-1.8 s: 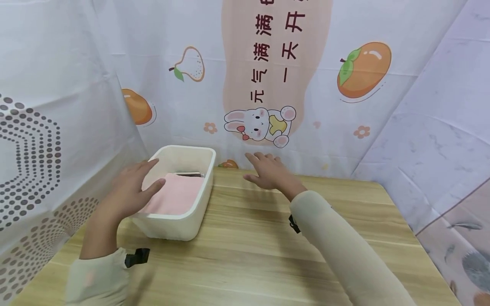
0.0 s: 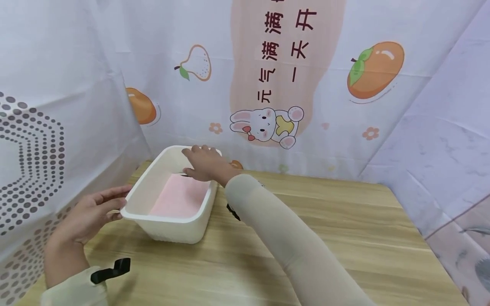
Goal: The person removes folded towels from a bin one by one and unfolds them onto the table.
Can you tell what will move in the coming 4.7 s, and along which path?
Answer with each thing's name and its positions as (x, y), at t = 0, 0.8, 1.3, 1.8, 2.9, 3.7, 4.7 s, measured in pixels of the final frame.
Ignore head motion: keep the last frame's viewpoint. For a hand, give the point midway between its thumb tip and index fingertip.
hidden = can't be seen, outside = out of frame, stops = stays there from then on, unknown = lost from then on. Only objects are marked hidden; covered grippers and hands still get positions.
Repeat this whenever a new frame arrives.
right hand: (179, 161) (177, 175) (179, 180) (182, 183) (180, 180) (179, 179) (177, 177)

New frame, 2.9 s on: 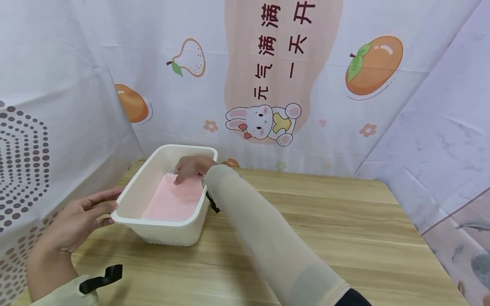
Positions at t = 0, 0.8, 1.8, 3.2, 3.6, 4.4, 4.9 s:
pink towel: (174, 198) (174, 198) (175, 198) (173, 196) (171, 192) (173, 168) (195, 147)
right hand: (175, 181) (174, 180) (172, 177) (163, 178) (163, 175) (169, 144) (192, 116)

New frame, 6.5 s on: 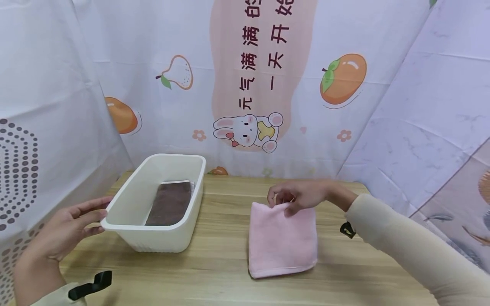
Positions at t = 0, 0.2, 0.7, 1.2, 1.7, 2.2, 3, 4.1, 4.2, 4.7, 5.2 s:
pink towel: (283, 240) (282, 237) (280, 235) (280, 235) (280, 235) (280, 235) (279, 234) (276, 227) (276, 231) (277, 234) (277, 235)
left hand: (104, 208) (104, 208) (105, 209) (93, 200) (153, 173) (231, 180) (254, 221) (249, 214) (247, 218) (249, 231) (250, 234)
right hand: (278, 214) (276, 210) (276, 213) (281, 214) (289, 210) (300, 212) (300, 230) (301, 223) (300, 228) (294, 238) (295, 239)

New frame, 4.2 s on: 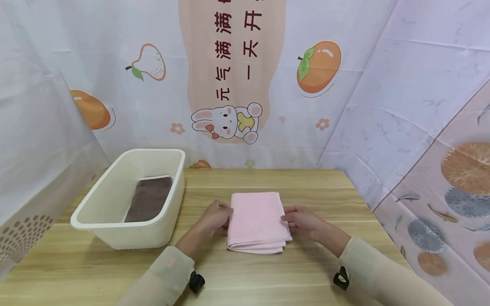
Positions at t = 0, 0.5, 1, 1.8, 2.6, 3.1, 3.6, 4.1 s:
pink towel: (258, 220) (259, 223) (259, 224) (264, 222) (289, 224) (302, 225) stops
left hand: (229, 210) (232, 222) (232, 225) (235, 216) (262, 215) (276, 216) (305, 231) (325, 247)
right hand: (281, 215) (276, 226) (276, 227) (282, 223) (308, 227) (322, 229) (327, 222) (328, 222)

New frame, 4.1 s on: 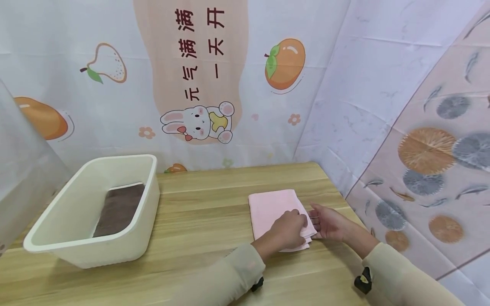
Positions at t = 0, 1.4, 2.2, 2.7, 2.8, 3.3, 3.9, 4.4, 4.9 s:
pink towel: (279, 218) (272, 219) (263, 227) (263, 227) (263, 227) (262, 226) (263, 225) (263, 226) (251, 223)
left hand: (303, 237) (247, 206) (206, 254) (234, 249) (241, 248) (255, 255) (255, 252) (250, 246) (212, 198)
right hand: (305, 213) (293, 222) stops

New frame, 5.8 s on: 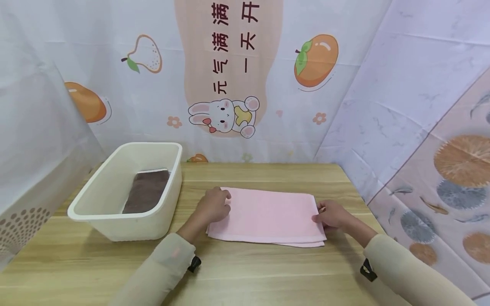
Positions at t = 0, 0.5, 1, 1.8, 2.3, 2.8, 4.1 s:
pink towel: (266, 217) (266, 216) (256, 221) (250, 233) (250, 233) (251, 233) (255, 233)
left hand: (227, 206) (238, 220) (229, 228) (214, 242) (203, 268) (199, 265) (204, 262)
right hand: (314, 219) (288, 218) (279, 223) (276, 239) (295, 259) (303, 255) (309, 252)

